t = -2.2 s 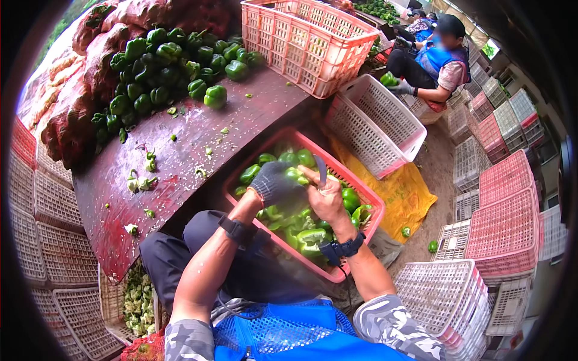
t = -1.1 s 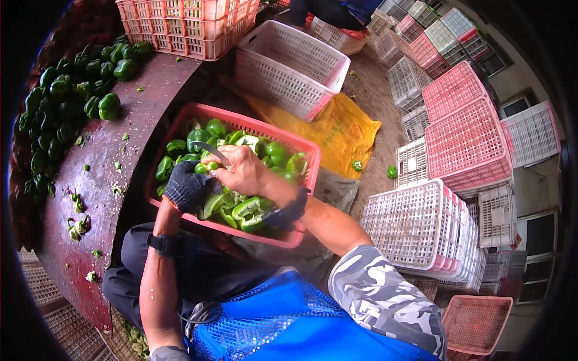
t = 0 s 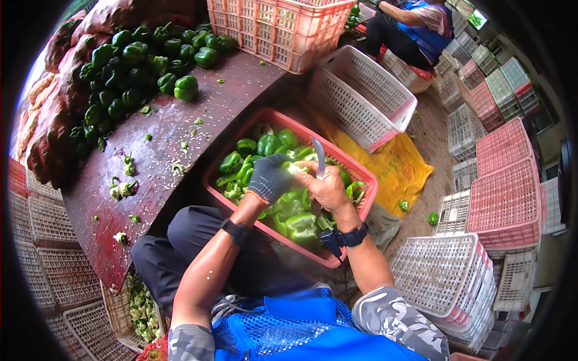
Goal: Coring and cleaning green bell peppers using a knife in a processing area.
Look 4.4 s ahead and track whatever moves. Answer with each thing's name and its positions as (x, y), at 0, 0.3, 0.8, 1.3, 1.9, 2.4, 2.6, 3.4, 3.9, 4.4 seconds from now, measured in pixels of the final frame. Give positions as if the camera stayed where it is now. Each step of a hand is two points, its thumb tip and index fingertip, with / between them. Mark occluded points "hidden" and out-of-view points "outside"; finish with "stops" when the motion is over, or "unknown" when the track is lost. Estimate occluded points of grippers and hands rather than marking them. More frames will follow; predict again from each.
curved knife with wooden handle: (320, 164) (305, 159) (321, 159) (294, 158) (261, 153) (232, 122) (223, 122) (182, 124) (176, 140) (175, 156)
split green bell pepper: (293, 169) (283, 166) (289, 166) (280, 158) (247, 142) hidden hidden hidden hidden hidden
green bell pepper: (186, 88) (186, 88) (186, 88) (186, 88) (186, 88) (186, 88) (186, 89) (174, 143) (168, 152) (167, 153)
left hand: (294, 175)/(294, 164) (282, 171)/(277, 165) (273, 165)/(268, 161) (271, 165)/(267, 164) (243, 142)/(246, 142) (122, 168)/(120, 165) (138, 163)/(134, 159) (179, 148)/(170, 135) (168, 150)/(163, 143) (159, 153)/(162, 142)
right hand: (296, 174)/(294, 167) (286, 173)/(282, 166) (294, 167)/(295, 162) (278, 173)/(273, 165) (242, 168)/(240, 162) (226, 144)/(233, 133) (190, 104)/(197, 73) (170, 164)/(170, 126) (165, 176)/(162, 143) (161, 172)/(175, 163)

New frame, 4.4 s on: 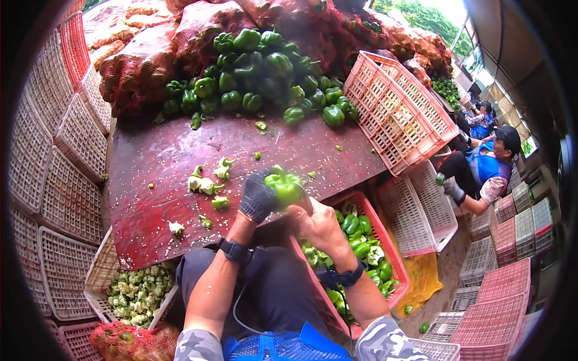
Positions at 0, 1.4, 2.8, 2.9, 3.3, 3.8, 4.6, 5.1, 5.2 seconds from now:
curved knife with wooden handle: (306, 204) (317, 187) (400, 243) (390, 248) hidden hidden (386, 255) (384, 242) (374, 231)
green bell pepper: (284, 190) (287, 195) (329, 208) (336, 216) (348, 237) (351, 239) (344, 223) (362, 232) (354, 226)
left hand: (278, 185)/(283, 176) (295, 192)/(288, 174) (325, 228)/(325, 225) (329, 233)/(328, 231) (340, 249)/(343, 241) (348, 244)/(352, 242) (351, 233)/(344, 228) (354, 236)/(356, 226) (350, 231)/(351, 224)
right hand: (288, 211)/(296, 207) (296, 196)/(297, 183) (388, 246)/(380, 231) (376, 257)/(378, 246) (355, 258)/(364, 240) (356, 257)/(362, 240) (375, 261)/(366, 250) (368, 241)/(368, 235) (358, 232)/(355, 227)

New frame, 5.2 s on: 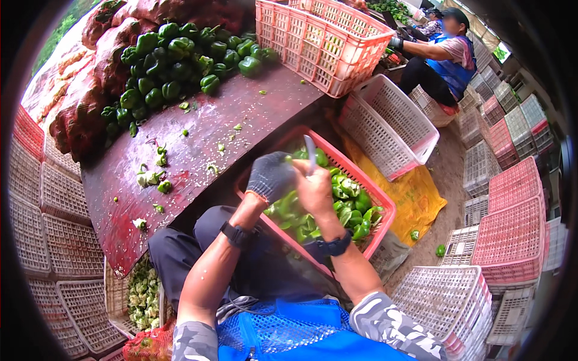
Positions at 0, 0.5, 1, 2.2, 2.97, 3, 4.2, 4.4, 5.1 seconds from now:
curved knife with wooden handle: (312, 159) (291, 159) (277, 147) (199, 135) (196, 141) (196, 141) (195, 138) (181, 144) (198, 136)
heap of cut green pepper pieces: (321, 200) (321, 200) (321, 200) (311, 200) (310, 199) (310, 199) (312, 205) (311, 208) (304, 202)
left hand: (289, 167)/(291, 159) (192, 153)/(187, 146) (263, 187)/(254, 180) (207, 173)/(207, 175) (204, 184)/(205, 182) (204, 185)/(205, 184) (203, 178)/(203, 178) (196, 180)/(195, 178) (206, 170)/(206, 171)
right hand: (291, 165)/(290, 161) (288, 149)/(266, 157) (273, 134)/(249, 133) (335, 245)/(343, 225) (324, 249)/(338, 219) (321, 249)/(337, 219) (345, 220)/(359, 201) (342, 218)/(356, 200) (301, 183)/(305, 157)

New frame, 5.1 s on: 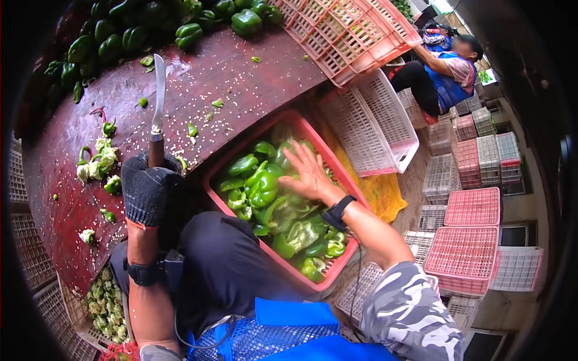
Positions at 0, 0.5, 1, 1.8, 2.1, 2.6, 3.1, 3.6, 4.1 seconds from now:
curved knife with wooden handle: (157, 119) (149, 120) (157, 116) (147, 117) (146, 118) (145, 124) (150, 124) (140, 128) (158, 134)
left hand: (169, 173)/(167, 173) (165, 176)/(166, 173) (172, 173)/(168, 171) (154, 171)/(154, 160) (162, 180)/(162, 177) (159, 187)/(152, 171) (166, 178)/(163, 176) (159, 179)/(160, 176) (170, 183)/(167, 184)
right hand: (280, 182)/(286, 149) (278, 180)/(282, 150) (242, 204)/(244, 169) (249, 205)/(250, 172) (278, 249)/(270, 230) (272, 247)/(261, 236) (258, 195)/(249, 165) (267, 188)/(252, 167) (286, 192)/(289, 166)

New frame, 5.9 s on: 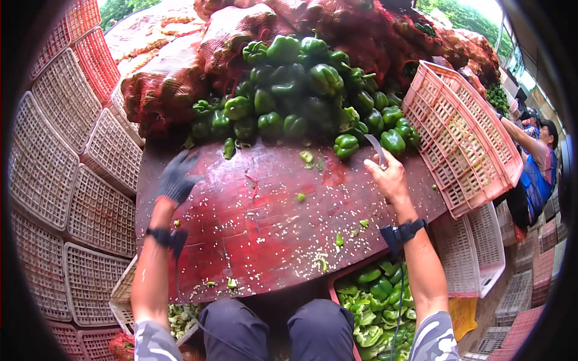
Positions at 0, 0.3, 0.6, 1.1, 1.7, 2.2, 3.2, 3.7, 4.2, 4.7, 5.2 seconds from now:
curved knife with wooden handle: (378, 152) (366, 121) (361, 121) (373, 128) (319, 75) (328, 119) (338, 200) (236, 241) (266, 223) (311, 236) (302, 242)
green bell pepper: hidden hidden hidden (278, 173) (278, 173) (278, 173) (231, 250) (235, 238) (264, 225) (295, 228) (296, 223)
large green bell pepper: (284, 50) (284, 50) (284, 50) (284, 50) (286, 103) (325, 192) (269, 196) stops
green bell pepper: (324, 79) (324, 79) (324, 79) (324, 79) (316, 83) (316, 125) (319, 135) stops
left hand: (194, 180)/(201, 172) (243, 118)/(241, 101) (258, 123)/(259, 113) (252, 111)/(250, 95) (288, 136)/(287, 122) (279, 142)/(278, 119) (218, 245)/(225, 238) (214, 235)/(218, 232) (248, 231)/(254, 220) (281, 228)/(288, 222) (289, 230)/(290, 223)
right hand: (368, 163)/(376, 149) (356, 131)/(373, 116) (343, 138)/(351, 122) (356, 137)/(363, 124) (314, 92)/(327, 65) (318, 136)/(330, 111) (328, 219)/(345, 190) (239, 266)/(241, 236) (259, 249)/(265, 233) (311, 254)/(308, 252) (297, 260)/(303, 258)

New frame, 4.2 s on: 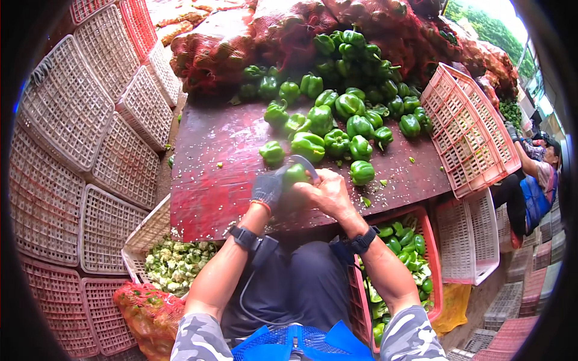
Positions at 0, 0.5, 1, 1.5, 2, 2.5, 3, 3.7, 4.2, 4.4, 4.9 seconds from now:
curved knife with wooden handle: (306, 166) (341, 182) (332, 189) (340, 188) (349, 186) (360, 185) (359, 186) (367, 189) (406, 197) (439, 215) (418, 219)
green bell pepper: (294, 178) (321, 184) (322, 179) (317, 177) (322, 179) (324, 189) (336, 194) (329, 202) (314, 172) (293, 167) (301, 176)
green pepper half: hidden hidden hidden hidden hidden hidden hidden (351, 208) (380, 209) (424, 223) (410, 228)
left hand: (283, 178)/(288, 170) (315, 176)/(320, 173) (321, 178)/(322, 173) (304, 161)/(302, 171) (321, 165)/(304, 166) (316, 176)/(321, 170) (342, 189)/(333, 172) (328, 199)/(331, 182) (327, 178)/(327, 166) (311, 170)/(306, 159) (296, 164)/(299, 160)
right hand: (298, 187)/(303, 176) (340, 197)/(337, 197) (326, 205)/(330, 204) (317, 211)/(319, 215) (314, 218)/(317, 221) (338, 210)/(357, 174) (334, 216)/(349, 183) (339, 223)/(345, 196) (384, 217)/(390, 193) (411, 231)/(431, 207) (408, 230)/(417, 225)

